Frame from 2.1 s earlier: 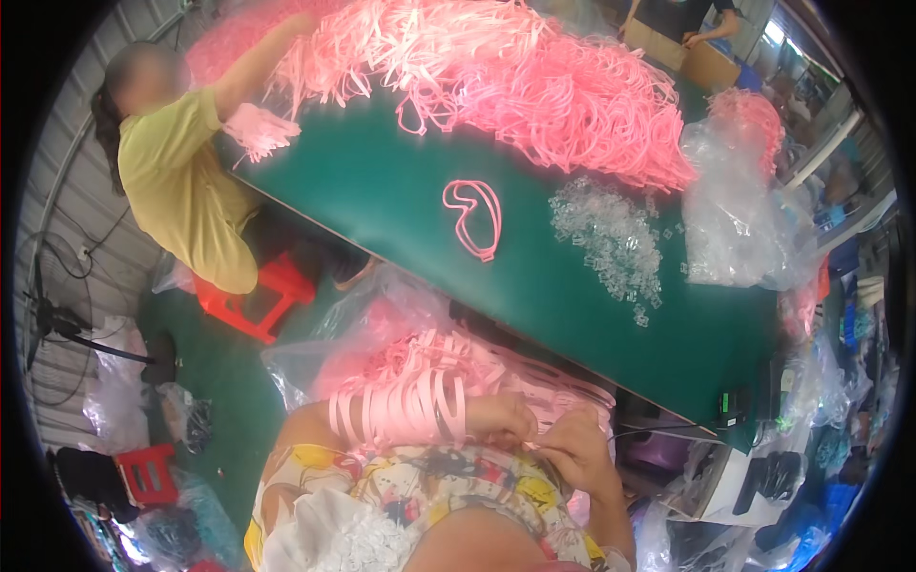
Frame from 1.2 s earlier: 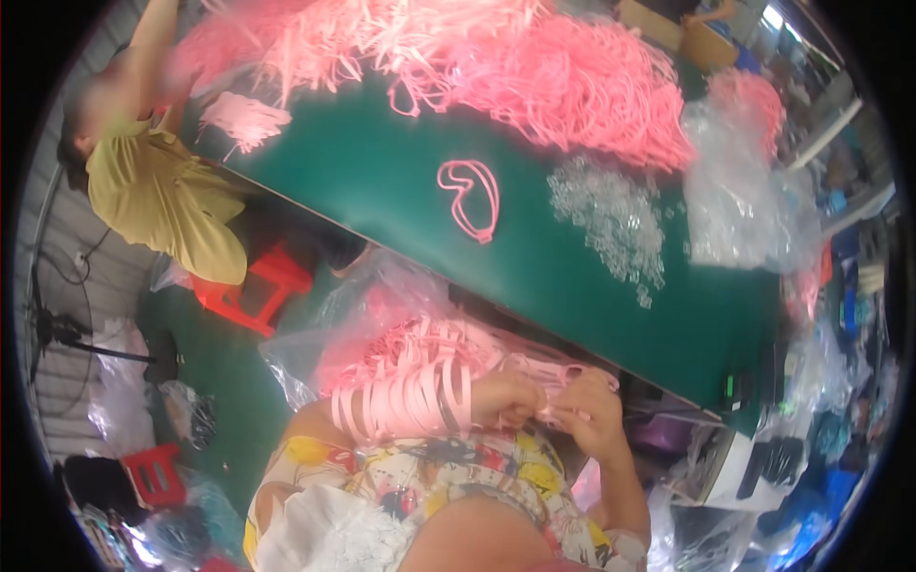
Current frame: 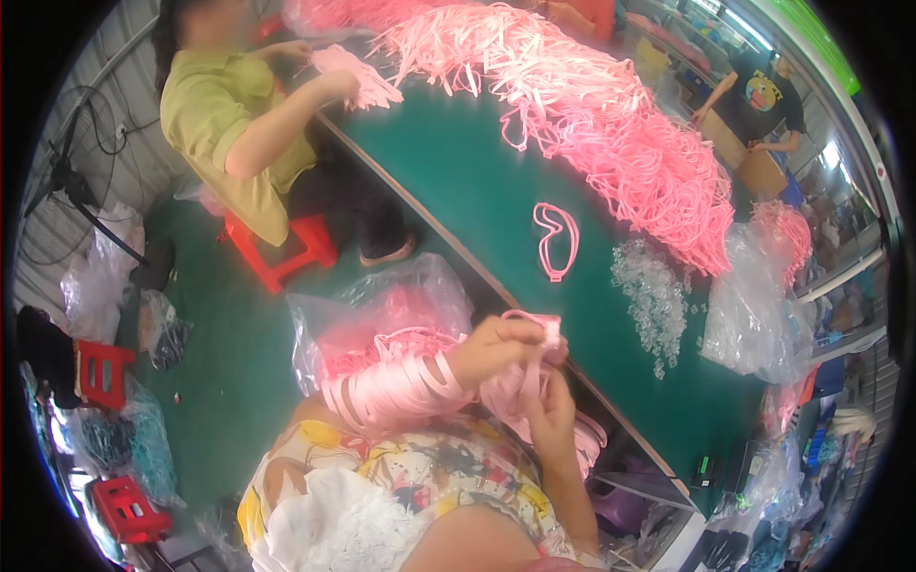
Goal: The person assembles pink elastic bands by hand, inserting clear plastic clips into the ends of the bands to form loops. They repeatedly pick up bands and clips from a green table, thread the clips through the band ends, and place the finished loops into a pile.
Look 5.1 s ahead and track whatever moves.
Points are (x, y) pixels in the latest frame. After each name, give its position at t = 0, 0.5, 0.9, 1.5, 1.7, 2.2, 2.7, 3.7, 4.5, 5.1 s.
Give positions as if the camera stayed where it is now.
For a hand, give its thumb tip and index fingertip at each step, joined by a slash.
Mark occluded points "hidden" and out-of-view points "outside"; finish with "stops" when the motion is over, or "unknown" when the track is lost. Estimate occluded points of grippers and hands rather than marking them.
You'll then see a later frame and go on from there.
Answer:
pink goggle frame: (552, 242) (552, 242) (551, 239) (523, 356) (508, 410) (517, 437) (527, 444) (538, 450) (536, 452) (552, 433)
pink elastic strap: hidden hidden hidden hidden hidden hidden hidden hidden (575, 489) (592, 418)
left hand: (537, 350)/(559, 342) (530, 434)/(544, 432) (521, 408)/(536, 404) (513, 407)/(545, 386) (487, 402)/(510, 394) (502, 431)/(514, 431) (515, 436)/(526, 436) (532, 447)/(534, 445) (540, 445)/(542, 443) (547, 424)/(557, 421)
right hand: (523, 392)/(525, 369) (417, 359)/(423, 356) (564, 257)/(575, 255) (522, 405)/(527, 396) (577, 432)/(581, 427) (580, 439)/(589, 432) (580, 454)/(591, 444) (582, 451)/(586, 447) (600, 444)/(601, 439) (588, 434)/(584, 425)

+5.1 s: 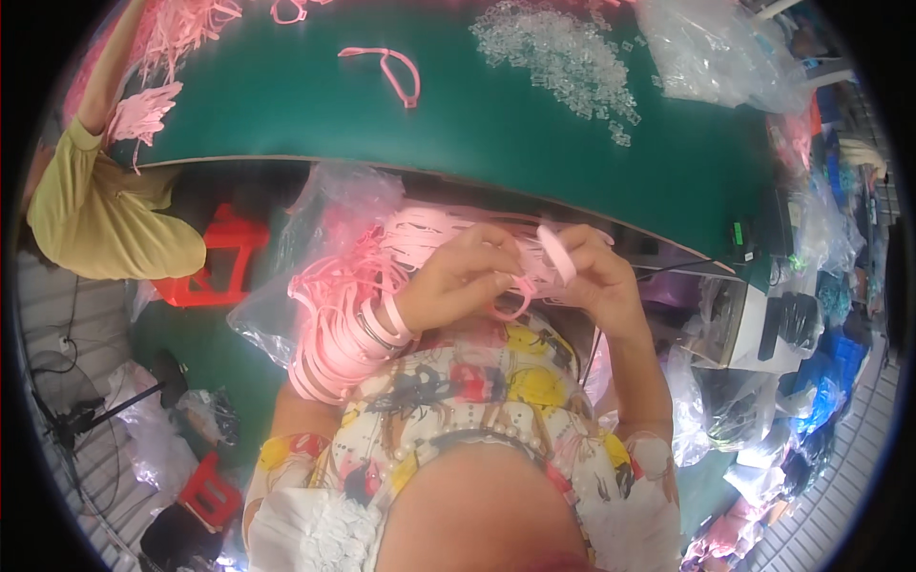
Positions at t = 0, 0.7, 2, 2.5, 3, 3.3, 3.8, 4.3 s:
pink goggle frame: (512, 297) (463, 296) (433, 290) (427, 305) (426, 311) (441, 310) hidden hidden
pink elastic strap: (555, 253) (494, 271) (460, 259) (468, 266) (465, 280) (467, 283) (492, 286) (484, 278)
clear plastic clip: hidden hidden hidden hidden hidden hidden (620, 138) (506, 229)
left hand: (502, 286)/(515, 274) (456, 271)/(472, 276) (429, 269)/(442, 273) (437, 281)/(440, 288) (444, 292)/(437, 303) (446, 296)/(451, 302) (458, 310)/(460, 312) (456, 294)/(459, 301)
right hand: (561, 277)/(550, 267) (506, 260)/(502, 276) (476, 240)/(472, 246) (493, 240)/(481, 244) (489, 272)/(482, 262) (494, 277)/(486, 267) (625, 149)/(632, 140) (513, 223)/(510, 217)

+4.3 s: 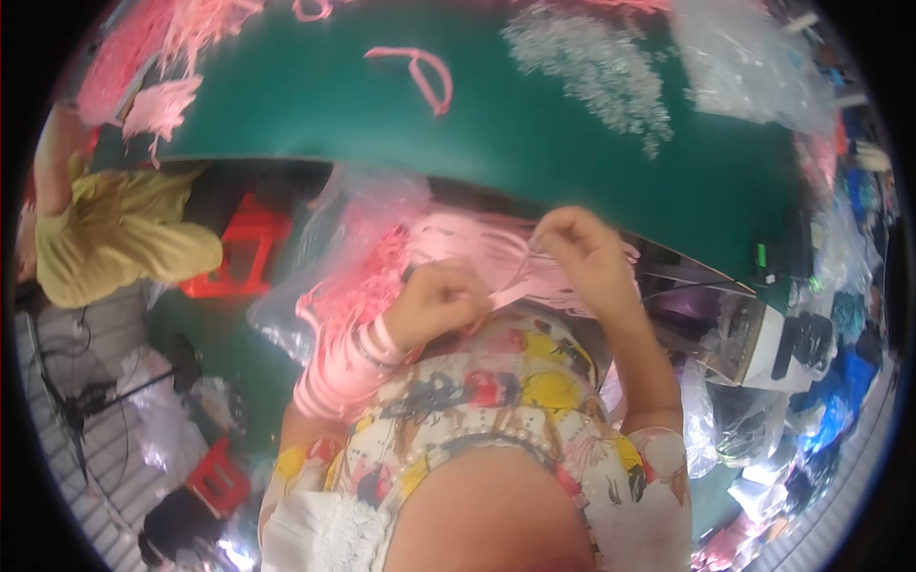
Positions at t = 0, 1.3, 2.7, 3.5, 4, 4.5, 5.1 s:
pink goggle frame: hidden hidden hidden (486, 327) (475, 287) (530, 257) (550, 228)
pink elastic strap: (510, 292) (507, 293) (487, 279) (475, 275) (503, 255) (559, 319) (404, 221)
clear plastic clip: (534, 245) (500, 283) (487, 278) (475, 272) (488, 254) (657, 263) (634, 276)
left hand: (482, 307)/(484, 314) (480, 299)/(491, 278) (478, 284)/(476, 276) (462, 271)/(480, 292) (448, 252)/(449, 233) (453, 231)/(472, 228) (411, 225)/(438, 203)
right hand: (541, 239)/(538, 232) (509, 284)/(501, 283) (500, 282)/(499, 290) (488, 271)/(489, 268) (496, 271)/(491, 257) (662, 288)/(625, 249) (641, 287)/(612, 268)

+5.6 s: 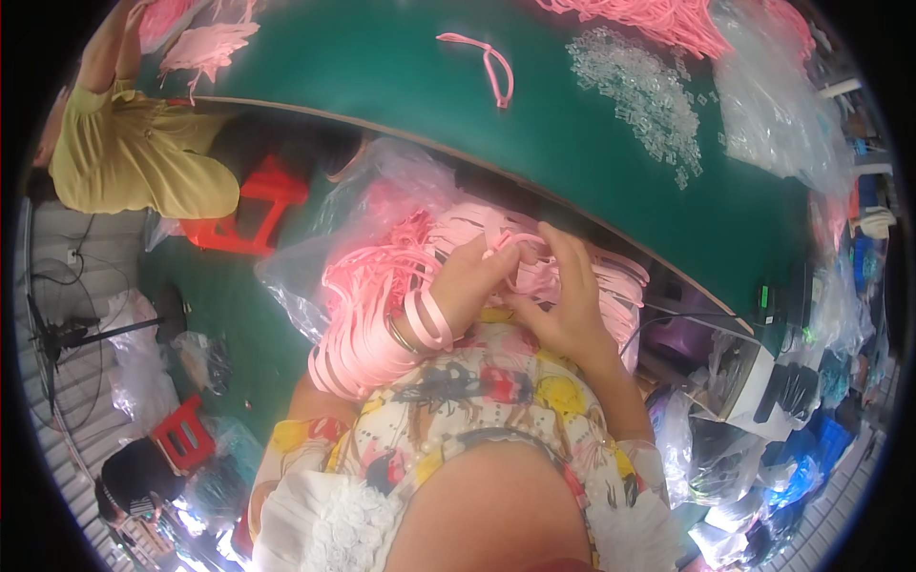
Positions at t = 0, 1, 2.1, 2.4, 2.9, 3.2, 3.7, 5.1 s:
pink elastic strap: hidden hidden (551, 290) (561, 288) (579, 283) (591, 280) (585, 282) (571, 281)
left hand: (507, 242)/(523, 248) (522, 250)/(526, 244) (527, 284)/(522, 291) (531, 242)/(526, 279) (566, 238)/(553, 261) (612, 158)/(620, 142) (609, 140)/(625, 137) (592, 153)/(597, 141)
right hand: (521, 293)/(549, 226) (525, 288)/(537, 227) (571, 302)/(570, 299) (586, 300)/(588, 303) (599, 303)/(602, 306) (613, 297)/(615, 298) (606, 298)/(607, 299) (593, 297)/(596, 296)

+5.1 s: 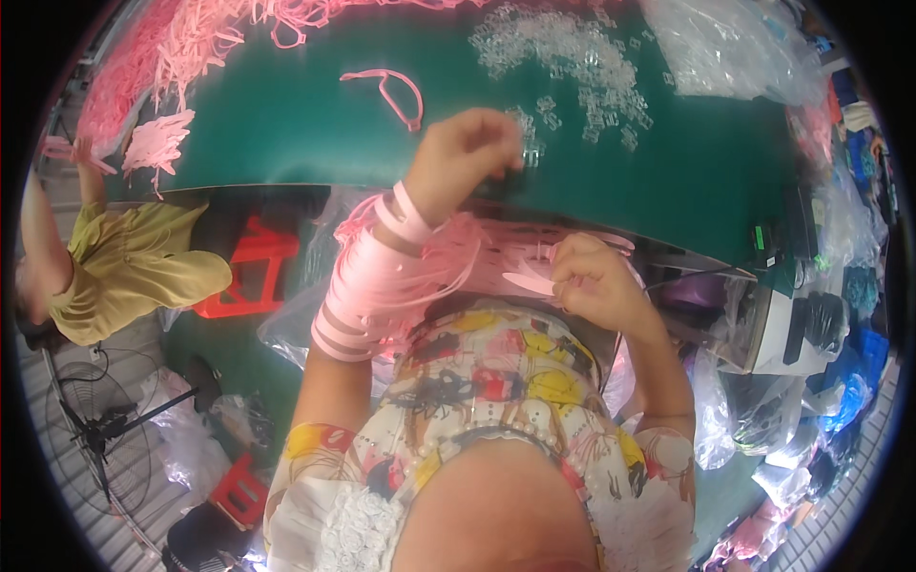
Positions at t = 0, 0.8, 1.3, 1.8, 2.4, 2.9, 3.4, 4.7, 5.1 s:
pink elastic strap: (531, 282) (530, 306) (526, 297) (524, 301) (524, 297) (536, 301) (539, 293) (534, 292) (528, 281)
clear plastic clip: hidden (547, 284) hidden hidden (539, 262) (548, 288) hidden (525, 293) (524, 280)
left hand: (512, 148)/(517, 133) (529, 291)/(539, 277) (518, 281)/(530, 273) (524, 285)/(534, 275) (528, 265)/(538, 256) (527, 291)/(538, 281) (521, 295)/(536, 281) (513, 292)/(522, 302) (510, 290)/(512, 281)
right hand: (558, 292)/(561, 289) (562, 303)/(564, 302) (548, 302)/(551, 298) (546, 305)/(549, 301) (552, 304)/(552, 298) (559, 299)/(564, 299) (558, 289)/(557, 292) (526, 305)/(525, 283) (528, 292)/(530, 270)

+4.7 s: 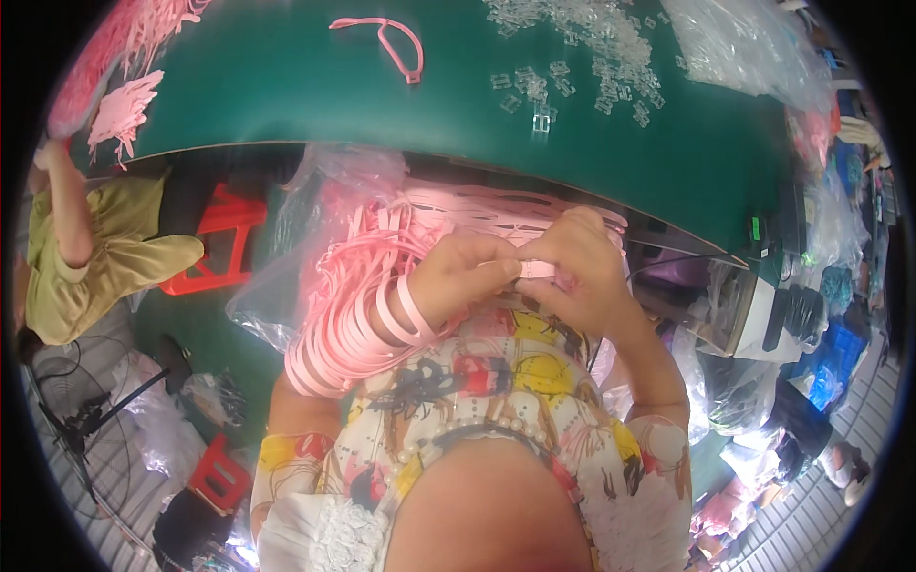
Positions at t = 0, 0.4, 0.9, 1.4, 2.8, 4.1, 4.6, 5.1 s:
pink goggle frame: hidden (569, 258) (508, 215) (518, 286) hidden hidden hidden hidden
pink goggle frame: (392, 44) (392, 44) (392, 44) (392, 44) (427, 176) (510, 315) (463, 291) (434, 302)
pink elastic strap: (537, 269) (530, 257) (506, 300) (512, 259) hidden hidden hidden hidden
pink elastic strap: hidden hidden hidden hidden hidden hidden (498, 274) (460, 271)
left hand: (515, 268)/(522, 278) (512, 265)/(513, 255) (497, 282)/(506, 296) (494, 259)/(495, 251) (381, 215)/(376, 167) (497, 301)/(499, 296) (453, 265)/(470, 272) (422, 275)/(444, 278)
right hand: (526, 282)/(529, 258) (530, 268)/(534, 245) (527, 307)/(528, 297) (520, 269)/(514, 256) (464, 234)/(446, 222) (585, 237)/(588, 233) (514, 290)/(520, 272) (478, 280)/(473, 262)

